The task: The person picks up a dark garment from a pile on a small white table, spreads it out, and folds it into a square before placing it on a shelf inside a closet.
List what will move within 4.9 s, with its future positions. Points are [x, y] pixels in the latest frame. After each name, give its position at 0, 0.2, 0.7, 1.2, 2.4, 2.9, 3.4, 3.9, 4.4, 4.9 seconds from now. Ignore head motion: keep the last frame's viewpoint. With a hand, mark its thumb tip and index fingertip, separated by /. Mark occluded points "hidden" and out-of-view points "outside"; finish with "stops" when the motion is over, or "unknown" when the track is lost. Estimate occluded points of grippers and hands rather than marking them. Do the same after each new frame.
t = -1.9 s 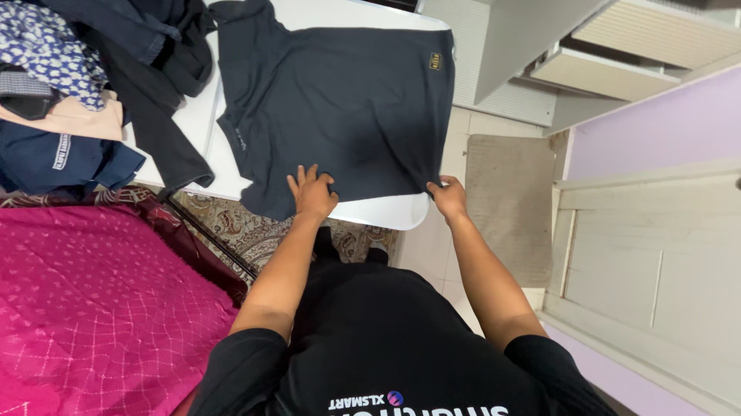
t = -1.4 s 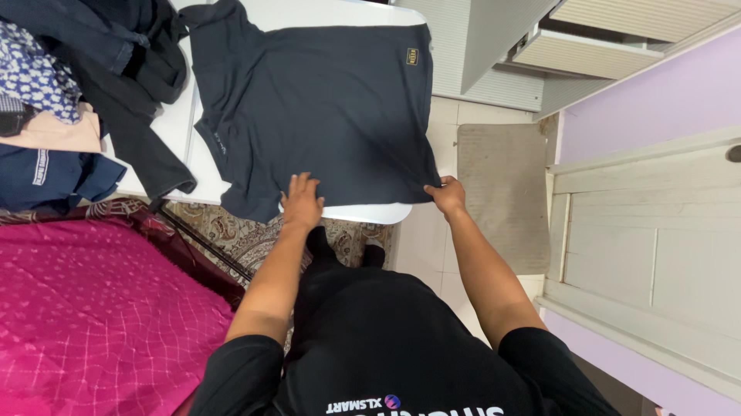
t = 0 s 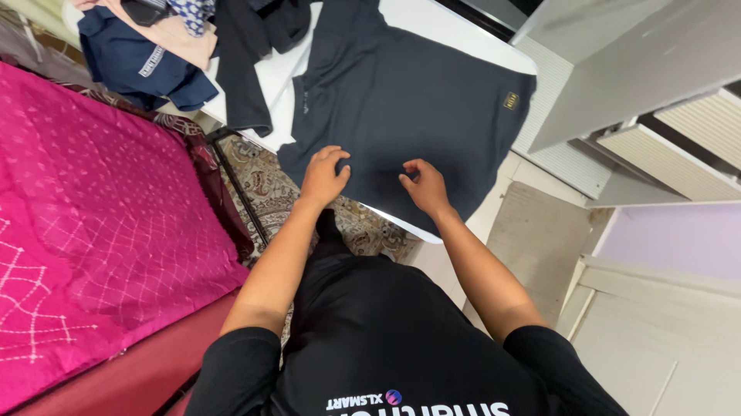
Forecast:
dark gray T-shirt with yellow label: [405, 121] [405, 118] [404, 112] [399, 96] [394, 90] [406, 87] [410, 74] [409, 70] [395, 76] [393, 99]
left hand: [347, 168]/[347, 155] [315, 157]/[313, 148] [308, 158]/[294, 157] [297, 162]/[288, 159] [273, 128]/[266, 114] [300, 106]/[288, 90] [300, 99]/[293, 91] [293, 95]/[294, 80] [299, 114]/[299, 92] [301, 148]/[303, 136]
right hand: [401, 177]/[407, 167] [380, 162]/[384, 152] [323, 104]/[319, 85] [313, 59]/[319, 50] [329, 92]/[326, 76] [339, 45]/[338, 34] [344, 18]/[349, 14] [346, 25]/[344, 7] [363, 102]/[367, 81] [356, 146]/[357, 132]

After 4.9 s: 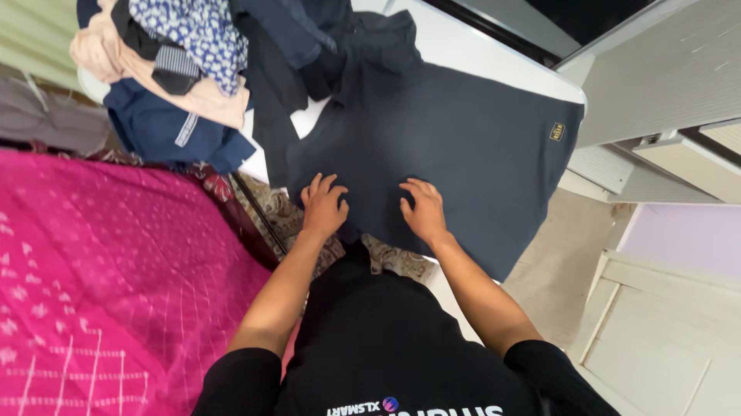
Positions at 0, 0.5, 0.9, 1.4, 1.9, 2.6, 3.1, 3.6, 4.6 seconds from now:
dark gray T-shirt with yellow label: [440, 150] [438, 174] [438, 173] [438, 171] [436, 162] [437, 169] [434, 171] [437, 171] [441, 155]
left hand: [344, 203]/[345, 191] [359, 252]/[338, 234] [345, 233]/[324, 226] [362, 224]/[357, 212] [342, 217]/[318, 210] [312, 229]/[303, 220] [316, 237]/[302, 219] [320, 243]/[322, 232] [328, 193]/[330, 171]
right hand: [403, 200]/[403, 185] [411, 258]/[408, 245] [397, 271]/[394, 261] [371, 253]/[369, 230] [381, 217]/[384, 207] [360, 252]/[361, 247] [369, 242]/[365, 235] [368, 244]/[364, 241] [380, 205]/[394, 197]

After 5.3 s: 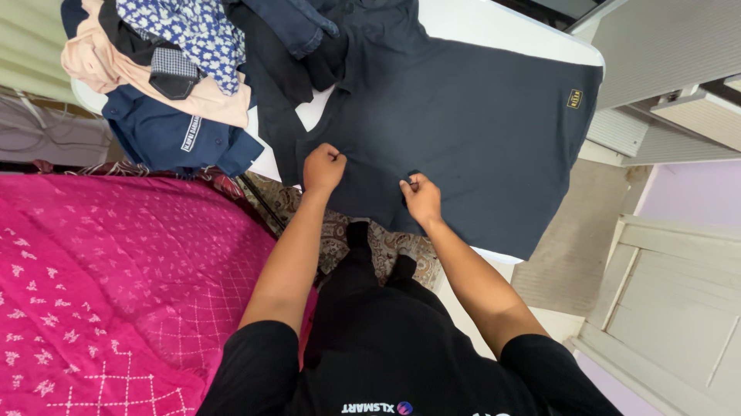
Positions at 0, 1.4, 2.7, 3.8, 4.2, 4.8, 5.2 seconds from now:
dark gray T-shirt with yellow label: [449, 133] [466, 149] [467, 172] [475, 142] [475, 135] [470, 135] [476, 135]
left hand: [342, 156]/[336, 153] [374, 212]/[378, 205] [357, 227]/[367, 221] [393, 155]/[392, 144] [406, 148]/[405, 133] [423, 146]/[424, 138] [475, 168]/[482, 158]
right hand: [402, 182]/[408, 183] [521, 262]/[523, 252] [553, 273]/[549, 264] [571, 203]/[569, 197] [568, 188]/[567, 184] [570, 184]/[575, 183] [573, 204]/[579, 199]

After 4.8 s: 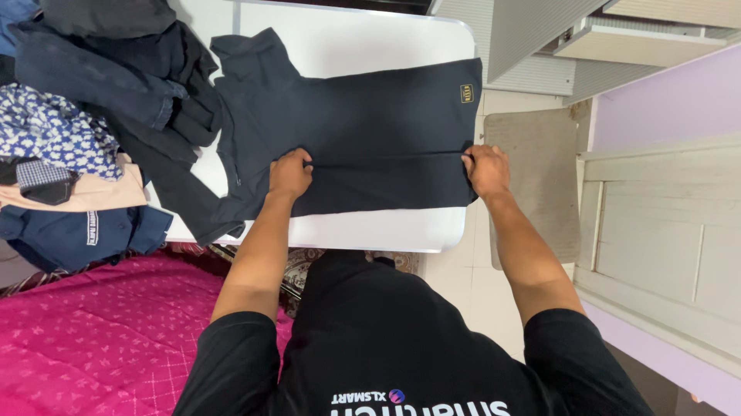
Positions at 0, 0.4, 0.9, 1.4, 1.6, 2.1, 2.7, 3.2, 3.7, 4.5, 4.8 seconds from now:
left hand: [309, 168]/[308, 160] [366, 174]/[368, 162] [433, 194]/[439, 183] [460, 206]/[463, 185] [455, 204]/[459, 186] [451, 205]/[454, 185] [453, 207]/[457, 186] [453, 208]/[458, 187] [459, 208]/[462, 187] [478, 217]/[484, 188] [467, 212]/[473, 186]
right hand: [464, 157]/[468, 154] [477, 173]/[480, 167] [490, 209]/[496, 204] [483, 199]/[484, 197] [492, 191]/[489, 190] [499, 180]/[490, 183] [491, 166]/[475, 168] [506, 166]/[495, 157] [506, 199]/[507, 175] [511, 184]/[506, 186] [512, 190]/[508, 187]

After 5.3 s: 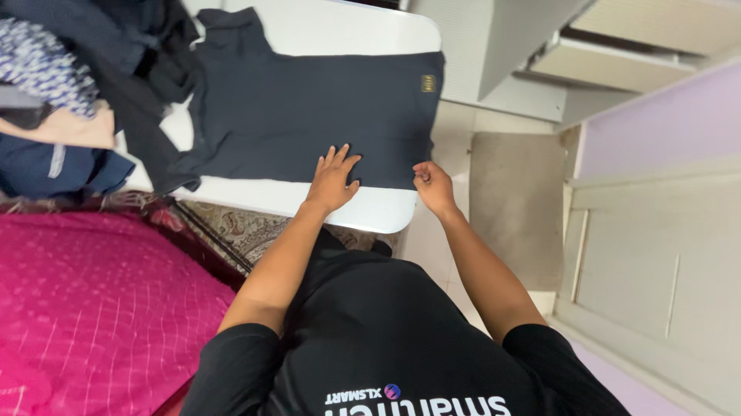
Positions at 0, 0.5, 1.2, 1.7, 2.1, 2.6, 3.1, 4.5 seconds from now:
left hand: [357, 183]/[358, 156] [263, 187]/[255, 167] [178, 177]/[171, 174] [183, 167]/[180, 174] [166, 169]/[155, 161] [205, 171]/[203, 147] [286, 169]/[286, 145] [265, 180]/[265, 176]
right hand: [418, 178]/[416, 169] [323, 164]/[322, 160] [221, 149]/[215, 136] [192, 145]/[190, 137] [186, 134]/[183, 120] [288, 153]/[298, 128] [350, 163]/[363, 141] [408, 183]/[409, 181]

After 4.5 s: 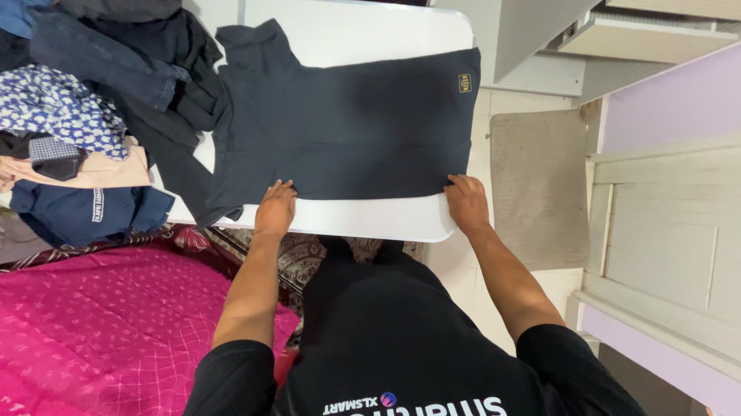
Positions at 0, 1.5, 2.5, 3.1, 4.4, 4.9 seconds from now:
dark gray T-shirt with yellow label: [347, 132] [327, 145] [319, 133] [320, 132] [306, 122] [313, 132]
left hand: [294, 198]/[293, 193] [280, 174]/[278, 160] [242, 120]/[234, 96] [246, 114]/[241, 91] [253, 79]/[261, 64] [256, 97]/[261, 78]
right hand: [447, 192]/[448, 191] [361, 158]/[362, 145] [269, 39]/[264, 15] [298, 27]/[306, 10] [276, 75]/[267, 63] [293, 84]/[287, 77]

